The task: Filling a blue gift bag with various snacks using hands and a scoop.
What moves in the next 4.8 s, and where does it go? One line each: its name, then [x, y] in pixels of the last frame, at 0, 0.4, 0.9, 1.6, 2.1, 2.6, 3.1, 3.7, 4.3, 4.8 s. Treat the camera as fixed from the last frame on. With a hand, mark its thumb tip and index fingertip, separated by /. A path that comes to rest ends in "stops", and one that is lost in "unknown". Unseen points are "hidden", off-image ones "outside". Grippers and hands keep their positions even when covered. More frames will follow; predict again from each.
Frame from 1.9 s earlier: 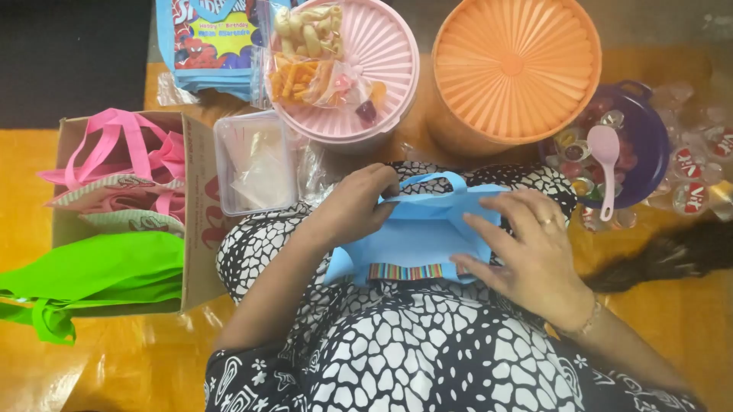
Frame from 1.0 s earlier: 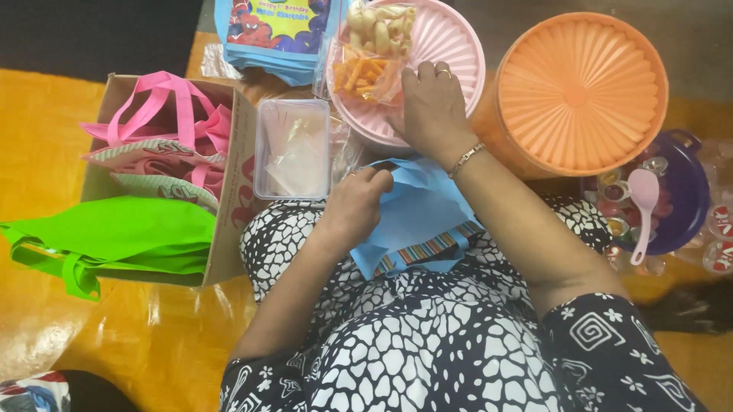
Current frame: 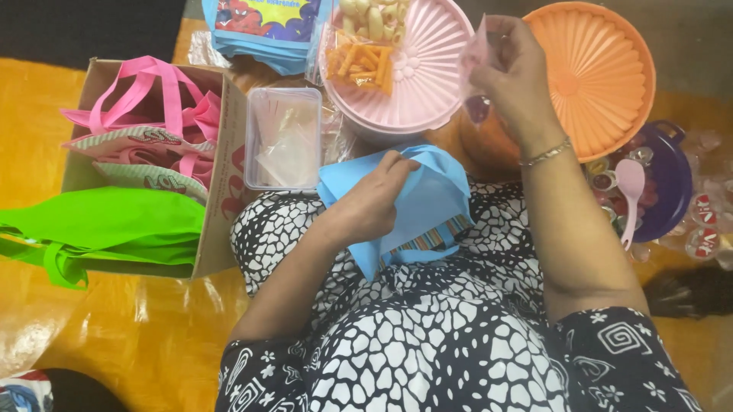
blue Spider-Man gift bag: [410, 208] [427, 201] [411, 218] [402, 209] [406, 207] [402, 207] [401, 207] [402, 205] [401, 199] [392, 204]
clear packet of jelly candies: [476, 74] [483, 185] [435, 215] [416, 188] [403, 171] [403, 171] [403, 171] [403, 171] hidden hidden
packet of orange snack sticks: [360, 64] [360, 64] [360, 64] [360, 64] [360, 64] [360, 64] [343, 51] [458, 173] [382, 181] [383, 182]
left hand: [378, 204]/[417, 166] [393, 176]/[404, 133] [423, 219]/[433, 161] [346, 183]/[368, 167] [355, 188]/[379, 165] [359, 186]/[386, 160] [356, 191]/[384, 166] [361, 179]/[389, 150] [372, 181]/[390, 143] [362, 171]/[389, 142]
right hand: [471, 69]/[484, 29] [486, 182]/[471, 169] [452, 227]/[445, 181] [402, 171]/[409, 164] [432, 184]/[435, 189] [404, 137]/[415, 140] [371, 78]/[364, 48] [451, 184]/[452, 157] [377, 160]/[382, 164] [402, 195]/[412, 195]

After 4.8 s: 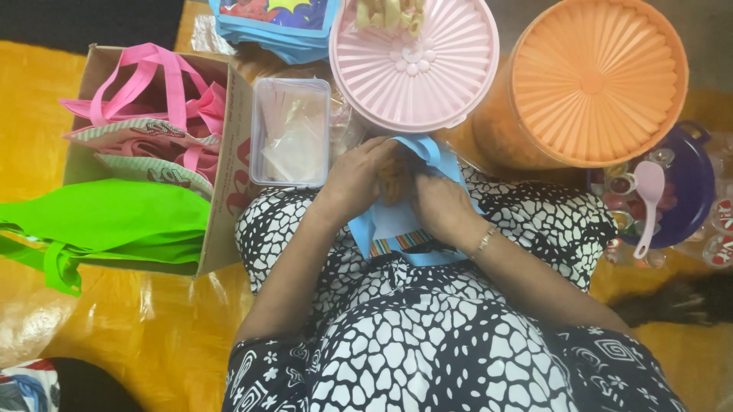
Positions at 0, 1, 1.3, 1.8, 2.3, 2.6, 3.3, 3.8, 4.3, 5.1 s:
blue Spider-Man gift bag: [403, 206] [414, 200] [416, 201] [410, 201] [406, 202] [410, 200] [433, 198] [447, 195] [441, 194] [426, 199]
packet of orange snack sticks: [393, 181] [394, 179] [394, 177] [395, 175] [393, 179] [393, 175] [411, 174] [420, 177] [420, 177] [402, 173]
packet of pale tube snacks: [389, 15] [451, 24] [493, 112] [404, 210] [419, 213] [404, 208] [444, 206] stops
left hand: [372, 170]/[402, 141] [374, 178]/[403, 147] [364, 178]/[398, 140] [371, 166]/[402, 139] [372, 169]/[403, 142] [375, 170]/[404, 143] [375, 180]/[415, 158] [376, 182]/[408, 159] [369, 184]/[403, 158] [370, 184]/[405, 151]
right hand: [412, 195]/[422, 195] [461, 29]/[478, 27] [505, 115]/[489, 106] [418, 211]/[406, 198] [411, 228]/[412, 210] [403, 225]/[403, 210] [578, 200]/[583, 180] [684, 254]/[691, 268] [619, 250]/[645, 241] [524, 259]/[521, 223]

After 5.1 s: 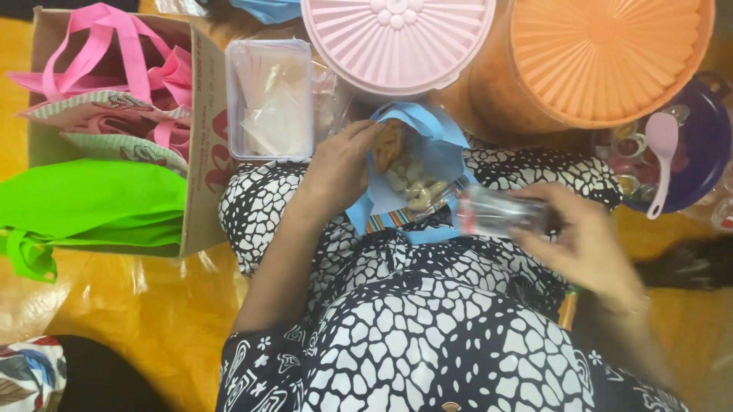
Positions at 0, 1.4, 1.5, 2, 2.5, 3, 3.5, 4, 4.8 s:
blue Spider-Man gift bag: [412, 174] [422, 161] [421, 161] [418, 162] [424, 161] [424, 159] [411, 155] [406, 169] [430, 172]
left hand: [351, 160]/[388, 122] [388, 134]/[388, 111] [399, 127]/[395, 114] [386, 127]/[387, 135] [417, 122]/[418, 112] [404, 137]/[392, 130] [379, 138]/[376, 136] [397, 151]/[385, 147] [412, 158]/[400, 173]
right hand: [517, 236]/[514, 198] [361, 185]/[358, 154] [363, 188]/[359, 160] [368, 184]/[365, 163] [363, 180]/[373, 177] [373, 180]/[375, 174] [389, 194]/[390, 161] [443, 217]/[443, 206] [430, 185]/[433, 193]

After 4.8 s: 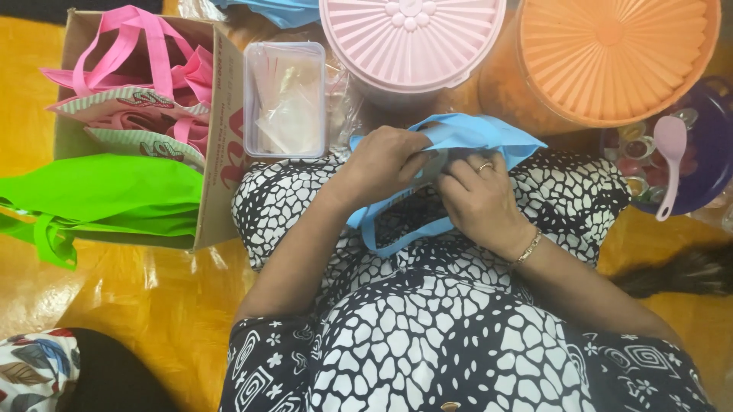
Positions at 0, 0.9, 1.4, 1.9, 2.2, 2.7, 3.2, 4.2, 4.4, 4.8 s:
blue Spider-Man gift bag: [441, 166] [453, 167] [443, 161] [444, 161] [447, 163] [445, 172] [440, 169] [426, 172] [421, 176] [411, 178]
left hand: [423, 153]/[412, 167] [449, 219]/[436, 183] [351, 205]/[342, 190] [394, 179]/[383, 160] [394, 173]/[395, 172] [385, 213]/[352, 161] [378, 216]/[369, 216] [373, 203]/[361, 201] [365, 199]/[353, 198] [356, 206]/[358, 197]
right hand: [441, 179]/[444, 187] [471, 161]/[472, 165] [485, 157]/[483, 159] [486, 165]/[486, 169] [487, 171]/[492, 171] [485, 211]/[474, 212] [575, 157]/[540, 141] [474, 203]/[477, 183] [478, 191]/[475, 186] [472, 192]/[479, 185]

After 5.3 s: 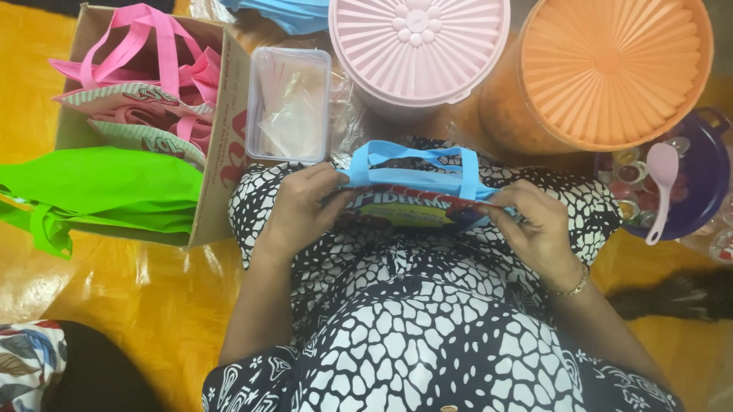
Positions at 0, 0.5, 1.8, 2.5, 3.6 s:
blue Spider-Man gift bag: [415, 192] [422, 195] [305, 221] [62, 137] [96, 156]
left hand: [352, 190]/[351, 184] [371, 181]/[367, 180] [284, 198]/[284, 185] outside [38, 157]/[42, 150]
right hand: [482, 207]/[480, 204] [476, 215]/[483, 198] [402, 221]/[388, 211] [56, 128]/[69, 132] [167, 183]/[200, 178]

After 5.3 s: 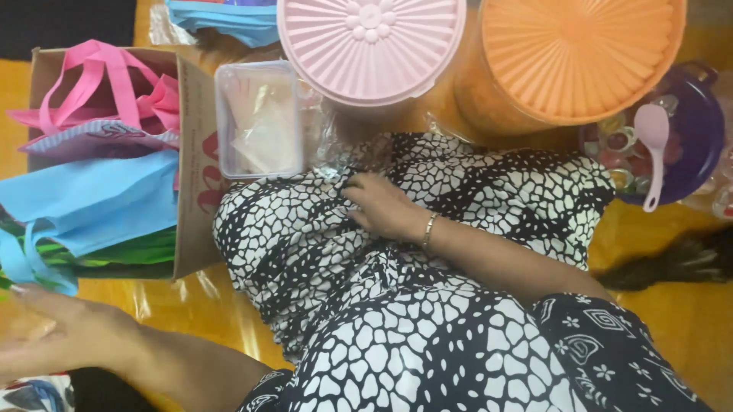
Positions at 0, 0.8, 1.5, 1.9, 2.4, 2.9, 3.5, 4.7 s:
small empty clear plastic bag: hidden hidden hidden [299, 125] [301, 151] [346, 178] [336, 189] [403, 141]
left hand: [12, 292]/outside [331, 198]/[324, 187] [332, 135]/[309, 122] [315, 139]/[312, 145] [282, 134]/[288, 145] [325, 177]/[332, 176] [332, 162]/[319, 168] [296, 149]/[282, 145]
right hand: [346, 218]/[345, 202] [376, 193]/[401, 196] [378, 190]/[401, 204] [377, 187]/[395, 194] [376, 184]/[391, 187] [350, 171]/[347, 172] [356, 180]/[362, 180] [403, 137]/[412, 127]

